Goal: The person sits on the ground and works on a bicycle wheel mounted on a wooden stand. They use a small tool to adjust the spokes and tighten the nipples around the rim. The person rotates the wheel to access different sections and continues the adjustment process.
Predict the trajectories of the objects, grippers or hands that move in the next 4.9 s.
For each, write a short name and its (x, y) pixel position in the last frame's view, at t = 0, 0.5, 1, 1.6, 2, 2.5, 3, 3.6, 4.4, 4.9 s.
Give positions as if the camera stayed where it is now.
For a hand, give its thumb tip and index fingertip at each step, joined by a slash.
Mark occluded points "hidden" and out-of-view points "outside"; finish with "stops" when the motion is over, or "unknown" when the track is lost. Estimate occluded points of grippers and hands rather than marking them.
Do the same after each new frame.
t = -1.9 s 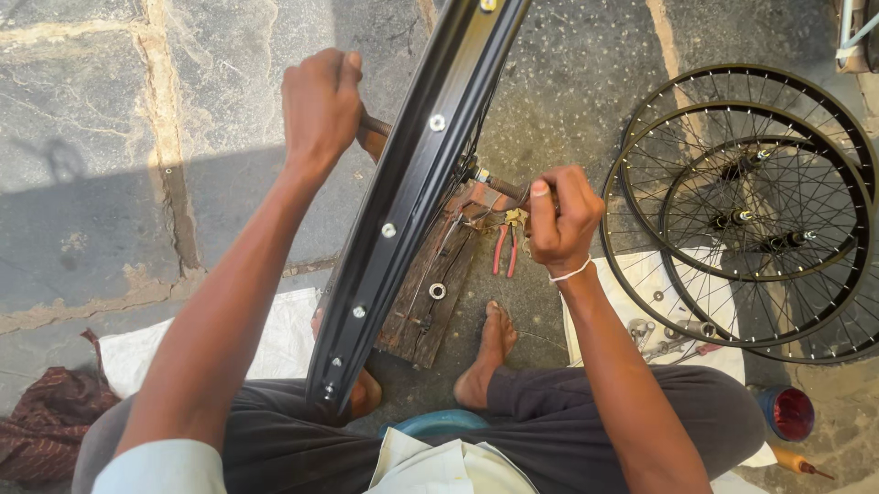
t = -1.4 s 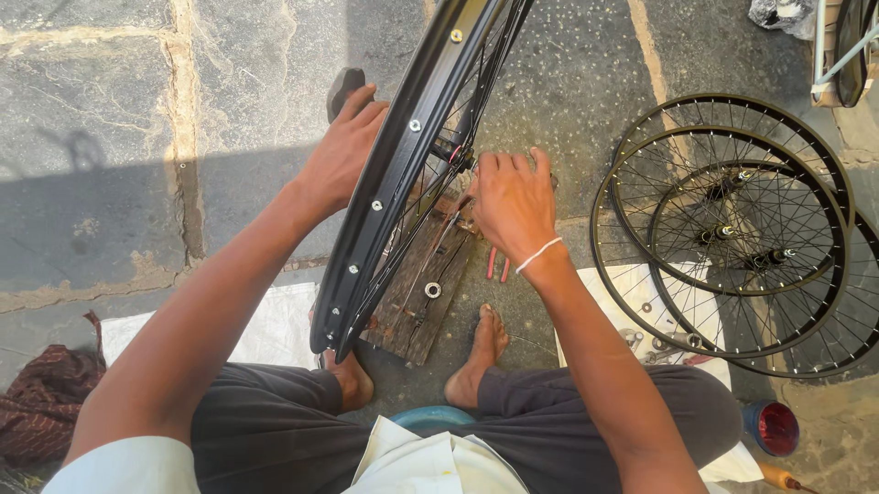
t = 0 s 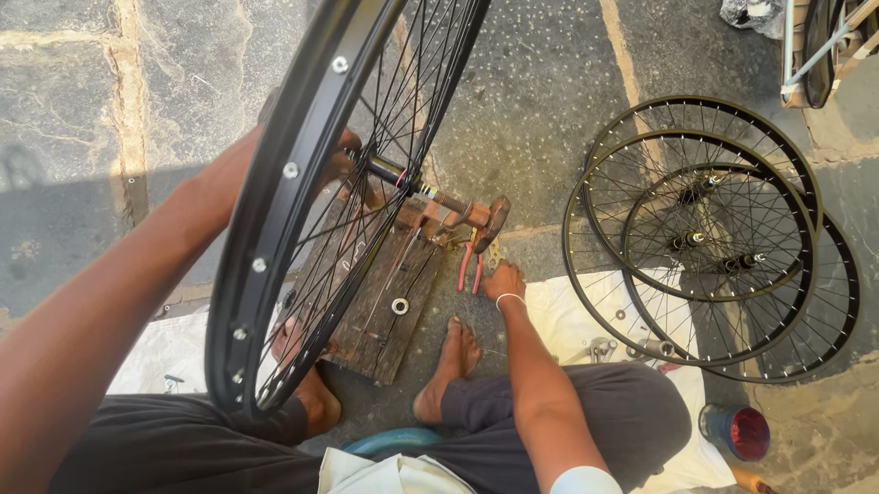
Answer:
black spoked bicycle wheel: (364, 165) (378, 177) (416, 156) (398, 146) (403, 141) (375, 183) stops
red-handled pliers: (472, 261) (482, 241) (519, 255) outside hidden hidden outside (168, 319) (210, 213) (160, 221)
flat multi-hole metal spanner: (494, 255) hidden hidden (567, 428) outside hidden outside (444, 350) (444, 311) (427, 324)
left hand: (344, 169)/(349, 154) (342, 163)/(343, 105) (373, 164)/(380, 134) (361, 154)/(363, 133) (370, 128)/(380, 114) outside/(403, 415) outside (313, 287)/(351, 249) (332, 270)/(359, 230) (343, 241)/(356, 217)
right hand: (486, 277)/(501, 265) (482, 264)/(497, 261) (526, 261)/(522, 266) (551, 343)/(542, 337) (533, 355)/(523, 344) (499, 451)/(482, 427) (519, 317)/(498, 329) (492, 309)/(480, 320) (483, 306)/(470, 311) (478, 312)/(468, 313)

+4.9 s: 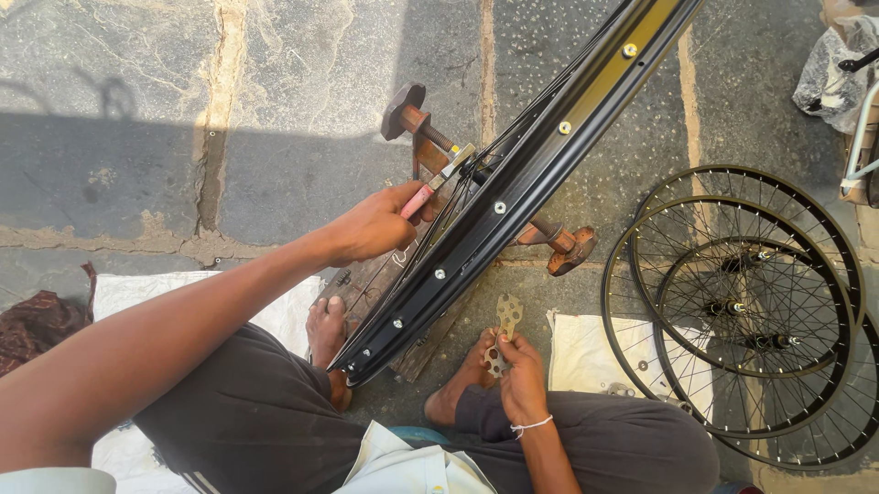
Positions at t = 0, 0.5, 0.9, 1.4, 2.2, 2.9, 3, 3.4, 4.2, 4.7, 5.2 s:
flat multi-hole metal spanner: (503, 333) (489, 325) (483, 258) (461, 296) (457, 321) (454, 324) (453, 324) (451, 321) (489, 248) (485, 274) (498, 276)
left hand: (408, 238)/(425, 218) (416, 229)/(426, 221) (416, 227)/(424, 222) (427, 194)/(429, 217) (404, 224)/(411, 213) (404, 227)/(413, 221) (409, 225)/(416, 214) (415, 208)/(415, 216) (411, 225)/(415, 218) stops
right hand: (502, 335)/(492, 334) (479, 318)/(477, 328) (483, 244)/(468, 253) (454, 294)/(448, 301) (450, 321)/(443, 329) (445, 323)/(439, 330) (443, 324)/(437, 332) (443, 318)/(437, 327) (488, 246)/(467, 249) (469, 284)/(472, 275) (470, 248)/(494, 231)

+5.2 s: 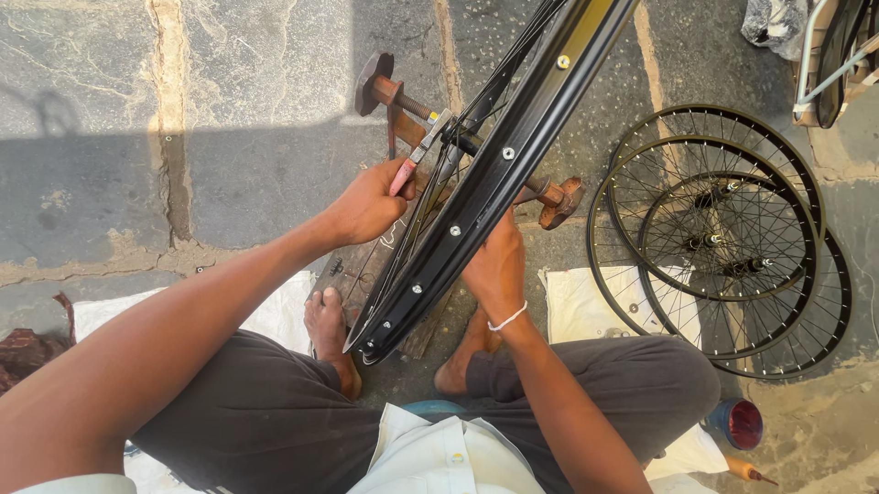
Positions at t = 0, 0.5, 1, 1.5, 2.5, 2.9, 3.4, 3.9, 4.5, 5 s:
red-handled pliers: (418, 155) (407, 161) (409, 162) (416, 150) (413, 173) (418, 161) (417, 162) (418, 154) stops
flat multi-hole metal spanner: (499, 243) (514, 243) (532, 242) (468, 316) (467, 319) (459, 323) (460, 325) (477, 225) (470, 196) (471, 209)
left hand: (399, 202)/(402, 195) (397, 200)/(395, 199) (399, 203)/(397, 199) (401, 198)/(402, 192) (411, 201)/(402, 206) (401, 207)/(410, 187) (398, 200)/(404, 189) (423, 186)/(409, 190) (428, 190)/(416, 192) (428, 183)/(416, 185)
right hand: (468, 218)/(489, 199) (484, 198)/(476, 211) (517, 203)/(503, 213) (458, 301)/(458, 309) (453, 309)/(453, 318) (447, 314)/(448, 321) (445, 322)/(451, 320) (462, 225)/(454, 234) (465, 193)/(458, 193) (480, 190)/(460, 196)

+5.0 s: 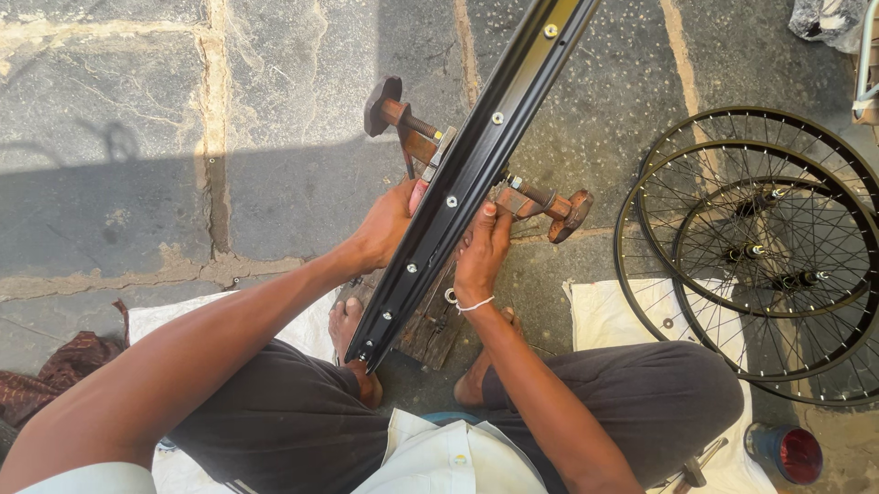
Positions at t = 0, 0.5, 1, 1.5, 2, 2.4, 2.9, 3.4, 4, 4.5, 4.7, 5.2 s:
black spoked bicycle wheel: (474, 162) (474, 162) (474, 162) (474, 162) (470, 171) (468, 154) (482, 154) (457, 170) (473, 164) (468, 156) (466, 154) (444, 164)
red-handled pliers: (429, 174) (431, 170) (426, 177) (304, 210) (336, 228) stops
flat multi-hole metal spanner: (486, 225) (484, 243) (483, 269) (472, 324) (448, 371) (455, 367) (586, 347) (606, 196) (573, 240) (470, 256) (457, 250) (457, 250)
left hand: (439, 202)/(430, 203) (439, 200)/(431, 200) (424, 214)/(422, 212) (311, 226)/(302, 228) (408, 302)/(398, 283) (404, 315)/(390, 291) (332, 452)/(294, 401) (373, 374)/(362, 365) (407, 349)/(376, 301) unknown
right hand: (495, 206)/(477, 212) (502, 197)/(482, 219) (477, 233)/(483, 252) (454, 319)/(443, 335) (413, 350)/(404, 290) (432, 352)/(430, 329) (558, 306)/(552, 279) (592, 177)/(591, 199) (587, 217)/(573, 233) (472, 275)/(481, 260) (470, 265)/(468, 258) (454, 272)/(462, 276)

